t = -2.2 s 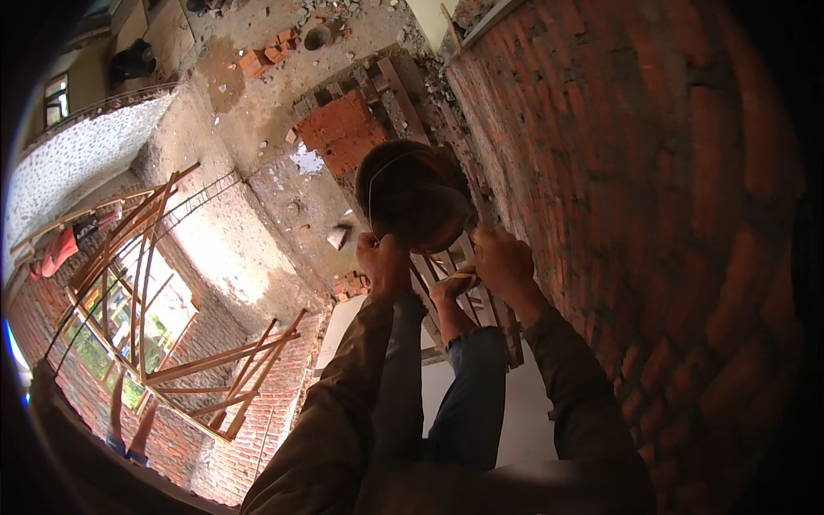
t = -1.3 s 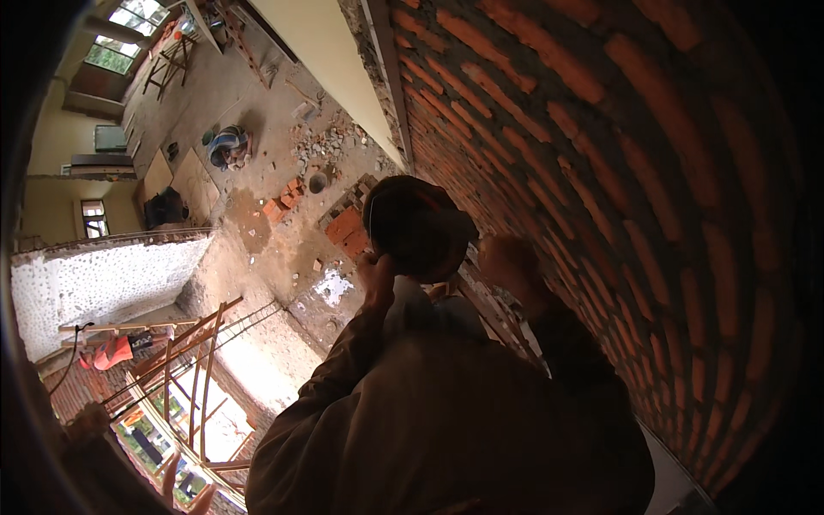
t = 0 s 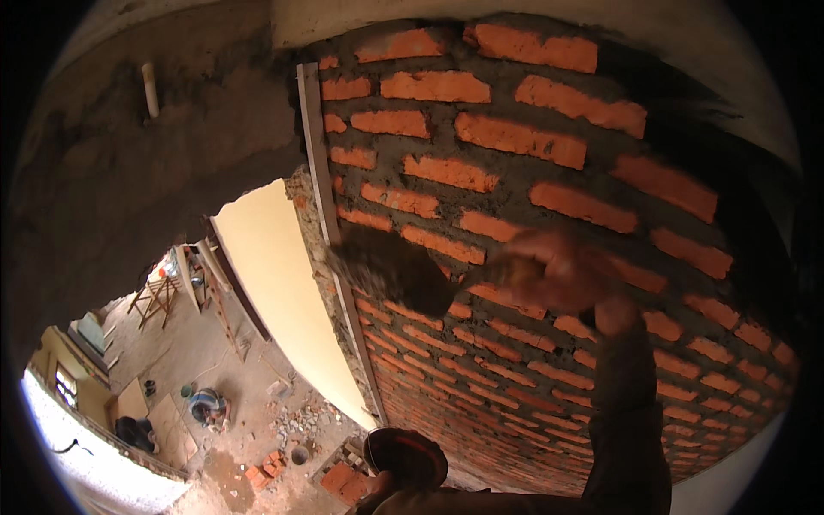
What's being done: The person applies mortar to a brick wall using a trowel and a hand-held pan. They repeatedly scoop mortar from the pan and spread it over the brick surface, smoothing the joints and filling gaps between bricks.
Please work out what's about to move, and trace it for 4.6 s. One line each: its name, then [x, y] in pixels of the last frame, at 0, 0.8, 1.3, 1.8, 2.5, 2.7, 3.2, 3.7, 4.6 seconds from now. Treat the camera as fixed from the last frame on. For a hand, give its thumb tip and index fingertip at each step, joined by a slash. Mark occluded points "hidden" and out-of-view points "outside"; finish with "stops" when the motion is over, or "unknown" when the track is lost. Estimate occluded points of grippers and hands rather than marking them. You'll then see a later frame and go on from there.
wooden-handled trowel: [431, 278] [493, 78] [439, 440] [423, 481] [435, 470] [440, 463] [441, 474] [432, 478] [443, 467]
left hand: [387, 466]/[387, 473] [387, 461]/[387, 466] [389, 479]/[391, 481] [396, 491]/[395, 495] [399, 487]/[400, 491] [399, 489]/[399, 494] [401, 487]/[398, 491] [402, 484]/[402, 485] [403, 481]/[404, 488]
right hand: [501, 295]/[494, 266] [546, 104]/[551, 72] [460, 436]/[460, 433] [431, 489]/[434, 489] [450, 468]/[450, 464] [462, 462]/[464, 461] [451, 472]/[454, 469] [449, 483]/[454, 482] [464, 468]/[467, 468]

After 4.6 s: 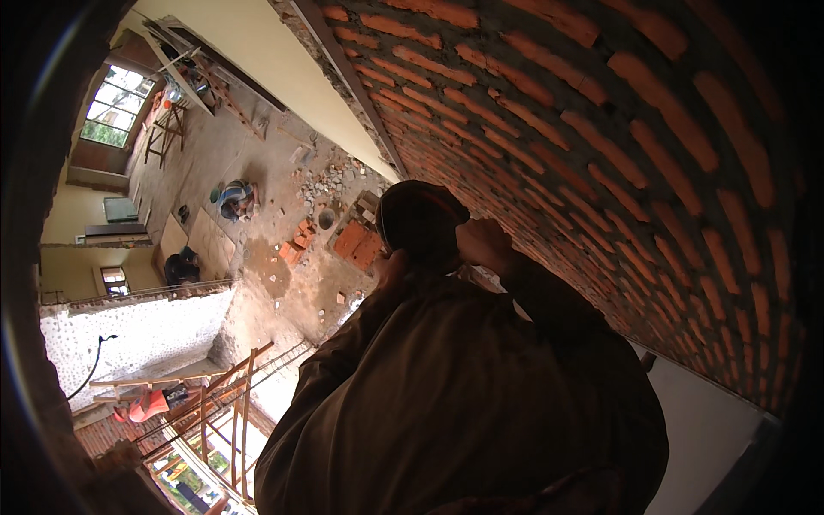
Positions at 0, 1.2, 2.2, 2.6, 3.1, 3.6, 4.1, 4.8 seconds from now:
black mortar bucket: [422, 224] [430, 224] [418, 238] [420, 239] [414, 239] [415, 235] [411, 241] [410, 230]
wooden-handled trowel: [444, 239] [423, 28] hidden hidden hidden hidden outside [419, 261]
right hand: [466, 244]/[471, 245] [537, 58]/[521, 24] unknown

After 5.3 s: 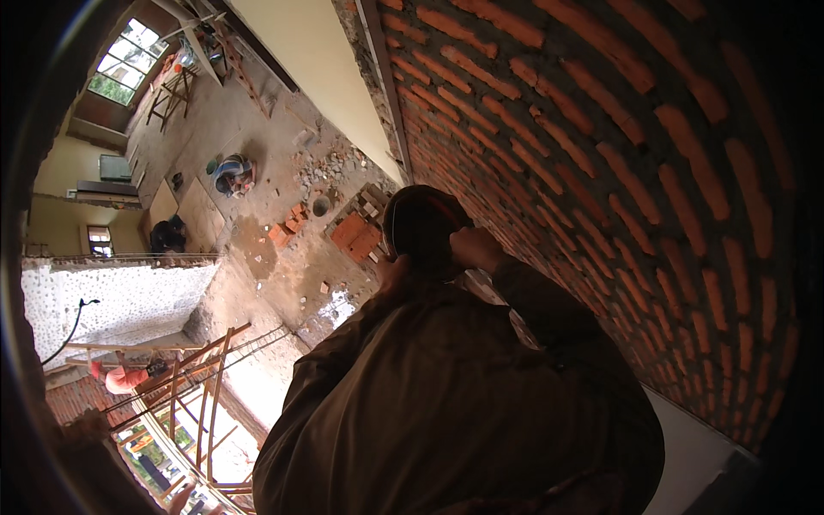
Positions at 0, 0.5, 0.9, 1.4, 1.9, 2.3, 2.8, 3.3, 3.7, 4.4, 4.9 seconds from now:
black mortar bucket: [426, 228] [429, 229] [433, 226] [427, 235] [424, 240] [421, 238] [418, 238] [415, 237] [422, 220] [398, 202] [390, 197]
wooden-handled trowel: [442, 247] [467, 213] outside hidden hidden hidden hidden hidden hidden hidden hidden
left hand: [403, 255]/[400, 259] [406, 255]/[403, 258] [411, 248]/[401, 249] [409, 252]/[401, 250] [404, 258]/[396, 259] [400, 253]/[392, 255] [403, 253]/[394, 258] [398, 258]/[388, 259] [398, 232]/[391, 236] [393, 194]/[388, 199] [386, 192]/[381, 197]
right hand: [458, 254]/[463, 251] [491, 239]/[497, 223] [662, 66]/[634, 16] unknown

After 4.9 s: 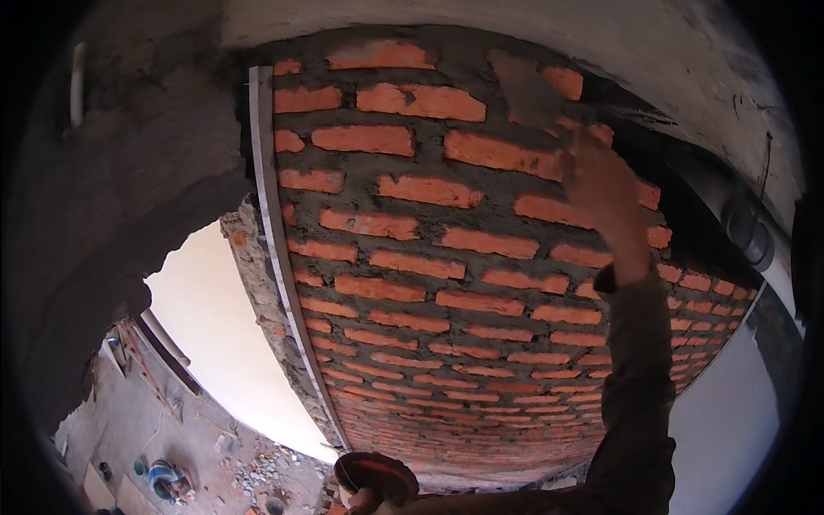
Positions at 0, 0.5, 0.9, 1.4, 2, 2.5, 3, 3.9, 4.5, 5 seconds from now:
black mortar bucket: [376, 479] [381, 483] [380, 487] [395, 483] [423, 495] [446, 488] [454, 483] [474, 472] [471, 469] [465, 476]
wooden-handled trowel: [538, 106] [399, 84] [379, 74] [526, 98] [486, 349] [502, 394] [599, 169] [527, 452] [560, 434] [695, 266]
left hand: [372, 477]/[367, 482] [370, 488]/[366, 493] [371, 491]/[366, 496] [385, 493]/[380, 498] [413, 511]/outside [440, 501]/[426, 508] [452, 500]/[439, 504] [462, 490]/[455, 494] [457, 487]/[454, 490] [466, 494]/[450, 496]
right hand: [565, 149]/[574, 143] [376, 121]/[389, 131] [387, 113]/[396, 116] [540, 138]/[542, 131] [510, 362]/[508, 340] [531, 419]/[524, 403] [596, 215]/[594, 210] [543, 470]/[542, 466] [572, 452]/[569, 449] [692, 315]/[706, 288]

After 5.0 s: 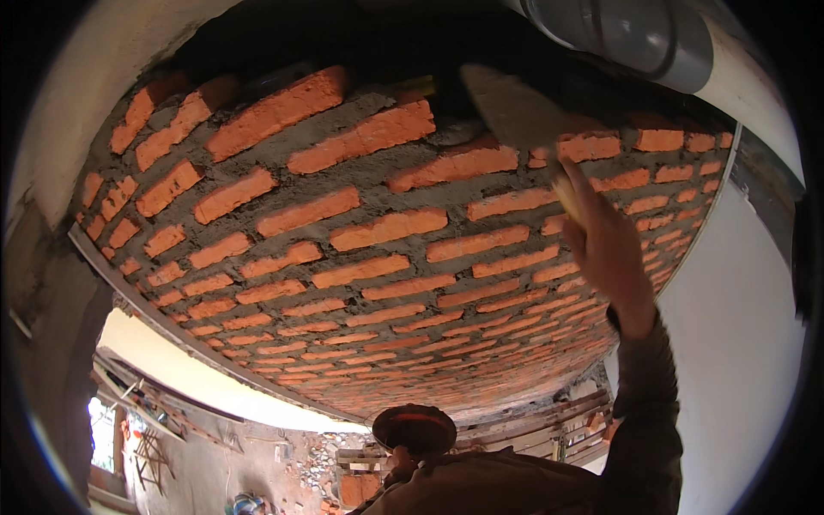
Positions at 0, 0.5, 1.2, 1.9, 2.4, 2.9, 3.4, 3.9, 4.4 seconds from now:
black mortar bucket: [413, 431] [413, 431] [410, 428] [446, 404] [472, 385] [489, 407] [490, 411] [488, 417] [490, 417]
wooden-handled trowel: [530, 129] [477, 125] [501, 110] [541, 118] [566, 310] [519, 396] [498, 407] [497, 419] [490, 411]
left hand: [417, 451]/[407, 454] [423, 453]/[408, 449] [416, 450]/[404, 447] [435, 434]/[433, 420] [470, 405]/[461, 401] [483, 430]/[480, 430] [478, 432]/[477, 433] [476, 436]/[472, 432] [480, 441]/[473, 436]
right hand: [563, 218]/[574, 161] [523, 179]/[512, 135] [571, 167]/[563, 122] [603, 154]/[613, 162] [604, 339]/[597, 338] [547, 389]/[542, 390] [515, 408]/[516, 407] [511, 425]/[510, 426] [511, 406]/[511, 404]

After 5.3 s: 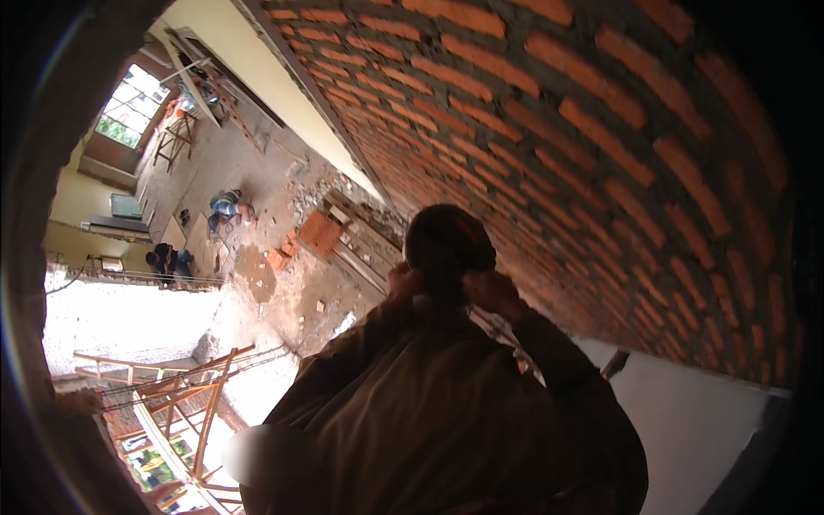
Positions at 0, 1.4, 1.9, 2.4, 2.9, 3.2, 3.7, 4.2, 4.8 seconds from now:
black mortar bucket: [449, 250] [456, 259] [453, 256] [455, 255] [458, 259] [462, 259] [460, 262] [466, 259] [461, 255]
wooden-handled trowel: [455, 276] [493, 255] [461, 285] [459, 289] [490, 273] [469, 290] [488, 284] [466, 289] [472, 290]
left hand: [419, 272]/[419, 270] [426, 272]/[426, 271] [421, 274]/[419, 273] [426, 273]/[424, 273] [428, 273]/[425, 272] [433, 270]/[434, 271] [429, 272]/[426, 272] [436, 270]/[434, 271] [429, 282]/[425, 273]
right hand: [470, 285]/[472, 283] [502, 275]/[509, 276] [471, 298]/[473, 295] [459, 303]/[463, 305] [499, 289]/[502, 283] [468, 297]/[469, 302] [497, 297]/[498, 289] [462, 297]/[463, 299] [483, 299]/[486, 308]

